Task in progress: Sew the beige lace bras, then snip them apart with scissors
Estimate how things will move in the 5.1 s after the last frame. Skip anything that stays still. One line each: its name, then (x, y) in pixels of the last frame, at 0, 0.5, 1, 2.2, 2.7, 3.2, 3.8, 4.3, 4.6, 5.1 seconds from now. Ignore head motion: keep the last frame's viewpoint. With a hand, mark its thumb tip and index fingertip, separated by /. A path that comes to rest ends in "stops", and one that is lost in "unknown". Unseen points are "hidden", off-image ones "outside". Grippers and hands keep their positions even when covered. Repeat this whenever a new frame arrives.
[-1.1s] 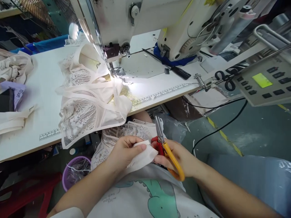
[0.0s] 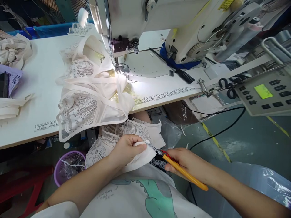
scissors with orange and red handles: (169, 159) (172, 154) (164, 152) hidden (110, 90) (166, 163) (171, 180) (163, 166) (158, 146) (149, 141)
beige lace bra: (127, 148) (127, 146) (126, 149) (135, 145) stops
beige lace bra: (90, 109) (90, 109) (90, 109) (90, 109) (94, 110) (90, 161) (124, 170) (122, 170) (122, 168) (121, 167)
left hand: (149, 145)/(142, 150) (149, 144)/(143, 144) (146, 144)/(140, 145) (113, 157)/(113, 147) (68, 93)/(69, 92) (14, 172)/(27, 173) (129, 152)/(131, 156) (127, 156)/(121, 163) (126, 153)/(130, 158) (123, 153)/(127, 158)
right hand: (161, 166)/(174, 165) (168, 165)/(164, 157) (147, 160)/(151, 150) unknown

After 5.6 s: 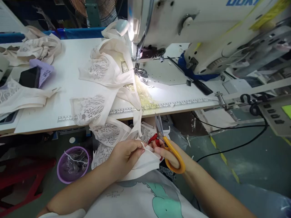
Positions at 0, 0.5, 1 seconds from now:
scissors with orange and red handles: (164, 143) (152, 142) (173, 157)
beige lace bra: (136, 162) (144, 162) (145, 160)
left hand: (142, 149)/(148, 150) (150, 157)/(159, 140) (142, 146)/(146, 131)
right hand: (156, 149)/(159, 153) (152, 151)/(155, 146) (159, 158)/(162, 156)

